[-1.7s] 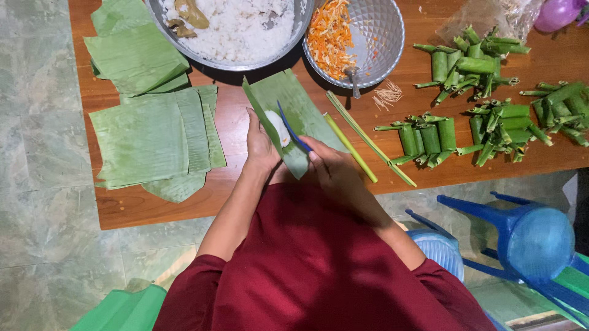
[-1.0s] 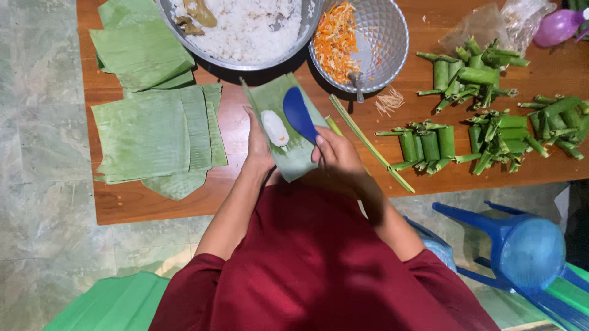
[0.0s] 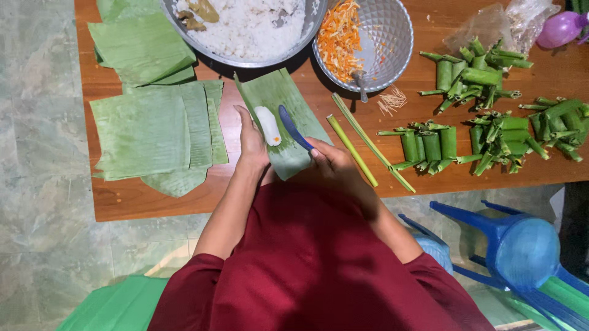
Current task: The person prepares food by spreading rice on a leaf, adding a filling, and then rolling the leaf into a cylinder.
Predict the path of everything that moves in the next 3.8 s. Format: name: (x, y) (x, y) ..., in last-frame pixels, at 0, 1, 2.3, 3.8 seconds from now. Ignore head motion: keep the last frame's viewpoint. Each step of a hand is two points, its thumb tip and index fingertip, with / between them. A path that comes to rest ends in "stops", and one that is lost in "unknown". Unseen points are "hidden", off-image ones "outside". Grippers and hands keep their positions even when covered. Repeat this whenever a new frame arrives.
blue plastic rice paddle: (293, 129) (300, 132) (288, 116) (280, 119)
left hand: (234, 105)/(272, 94) (248, 100)/(284, 96) (248, 100)/(280, 96) (268, 108)/(275, 110)
right hand: (312, 150)/(302, 136) (320, 155)/(311, 139) (307, 143)/(302, 119) (301, 138)/(290, 129)

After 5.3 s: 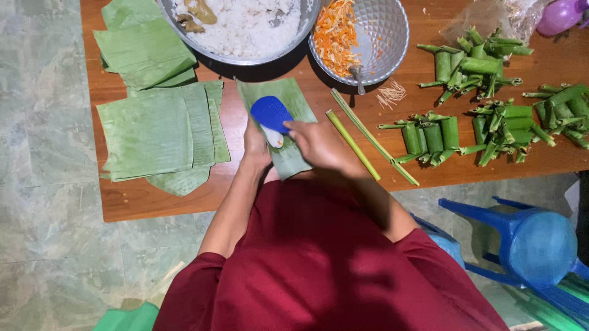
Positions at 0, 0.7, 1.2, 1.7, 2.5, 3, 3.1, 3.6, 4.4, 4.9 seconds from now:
blue plastic rice paddle: (274, 116) (294, 143) (287, 140) (282, 100) (277, 23) (261, 25) stops
banana leaf wrapper with rice: (279, 126) (283, 123) (279, 122) (280, 128) (274, 124) (253, 121) (254, 121) (221, 127) (230, 118) (220, 121)
left hand: (256, 106)/(275, 104) (246, 99)/(277, 95) (259, 104)/(278, 105) (254, 109)/(285, 108) (230, 109)/(265, 95) (213, 103)/(251, 95) (212, 103)/(249, 94) (196, 115)/(227, 112) (188, 110)/(225, 97) (206, 112)/(235, 111)
right hand: (292, 131)/(286, 121) (319, 157)/(312, 141) (317, 151)/(306, 136) (313, 117)/(302, 103) (289, 52)/(287, 16) (258, 111)/(260, 108) (254, 113)/(254, 109) (213, 129)/(214, 118) (231, 101)/(226, 112) (206, 122)/(208, 129)

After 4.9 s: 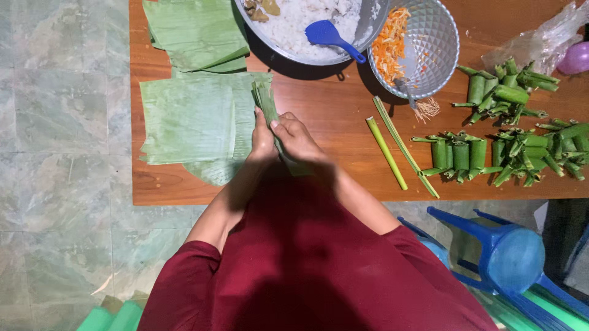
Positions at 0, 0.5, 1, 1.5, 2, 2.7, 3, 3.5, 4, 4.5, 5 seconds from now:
banana leaf wrapper with rice: (274, 121) (284, 121) (292, 115) (268, 115) (290, 118) (296, 123) (297, 130) (301, 135) (309, 131) (318, 130) (315, 135)
left hand: (256, 110)/(281, 113) (257, 106)/(278, 101) (255, 103)/(281, 95) (248, 102)/(276, 96) (246, 101)/(284, 94) (256, 108)/(290, 101) (269, 115)/(294, 116) (277, 121)/(301, 120) (298, 149)/(300, 151) (308, 147)/(316, 128) (306, 148)/(314, 137)
right hand: (272, 123)/(269, 129) (288, 107)/(278, 113) (308, 94)/(295, 97) (269, 118)/(269, 120) (304, 97)/(294, 97) (308, 102)/(298, 103) (306, 110)/(296, 111) (306, 119)/(296, 117) (316, 113)/(311, 108) (331, 129)/(333, 118) (325, 148)/(326, 141)

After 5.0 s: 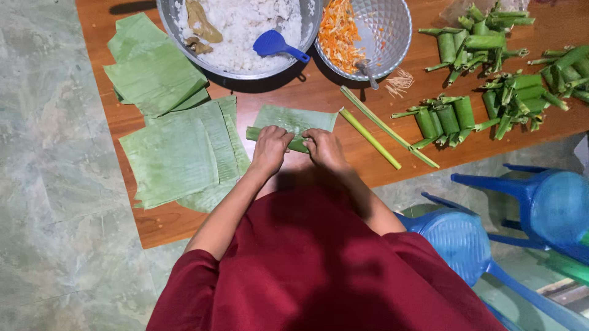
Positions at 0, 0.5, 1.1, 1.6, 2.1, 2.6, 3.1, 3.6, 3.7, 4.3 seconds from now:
banana leaf wrapper with rice: (293, 133) (289, 134) (289, 134) (288, 134) (287, 133) (287, 132) (286, 132) (286, 130) (286, 130) (283, 125)
left hand: (288, 148)/(292, 135) (286, 149)/(291, 130) (284, 149)/(287, 139) (283, 146)/(286, 140) (283, 148)/(283, 135) (284, 146)/(282, 136) (283, 149)/(275, 132) (282, 141)/(280, 133) (283, 139)/(281, 132) (279, 130)/(278, 123)
right hand: (306, 143)/(305, 135) (293, 152)/(293, 135) (290, 150)/(290, 136) (290, 149)/(289, 137) (290, 146)/(286, 134) (291, 146)/(287, 133) (288, 144)/(285, 132) (290, 140)/(291, 130) (288, 143)/(289, 128) (289, 130)/(288, 116)

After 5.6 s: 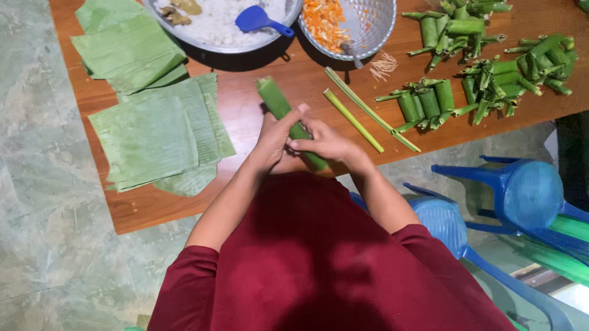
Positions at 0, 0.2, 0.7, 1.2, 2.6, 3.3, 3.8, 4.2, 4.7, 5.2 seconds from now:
banana leaf wrapper with rice: (292, 124) (296, 111) (310, 116) (316, 109) (279, 149) (282, 155) (284, 155) (287, 155) (290, 151) (290, 150)
short yellow-green stalk: (353, 120) (353, 120) (353, 120) (353, 120) (367, 138) (358, 137) stops
left hand: (305, 113)/(312, 118) (313, 100)/(314, 104) (320, 102)/(321, 100) (324, 95)/(322, 106) (295, 163)/(279, 155) (298, 171)/(286, 164) (297, 173)/(285, 166) (302, 171)/(289, 161) (300, 168)/(290, 159) (301, 168)/(295, 157)
right hand: (291, 144)/(284, 126) (299, 138)/(291, 123) (319, 142)/(318, 143) (324, 131)/(320, 129) (382, 152)/(377, 135) (377, 145)/(375, 134) (378, 145)/(375, 133) (377, 146)/(370, 136) (369, 148)/(368, 139) (369, 148)/(366, 137)

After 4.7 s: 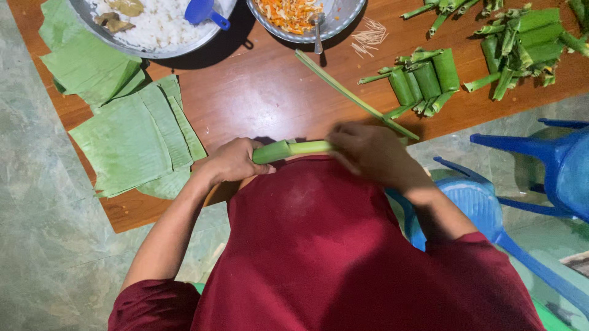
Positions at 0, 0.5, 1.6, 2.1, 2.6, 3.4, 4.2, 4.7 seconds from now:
banana leaf wrapper with rice: (261, 154) (260, 154) (256, 153) (253, 155) (258, 151) (179, 119) (200, 114) (201, 110)
short yellow-green stalk: (315, 147) (315, 146) (309, 142) (308, 143) (304, 139) (285, 138) (287, 129) (290, 131)
left hand: (271, 174)/(265, 162) (271, 174)/(269, 160) (271, 167)/(277, 157) (267, 170)/(271, 161) (272, 169)/(270, 151) (127, 94)/(152, 110) (158, 90)/(181, 101) (159, 84)/(182, 99)
right hand: (333, 154)/(332, 143) (337, 153)/(332, 139) (324, 147)/(325, 138) (322, 146)/(322, 136) (323, 135)/(322, 131) (316, 150)/(307, 134) (301, 142)/(299, 125) (296, 140)/(291, 127)

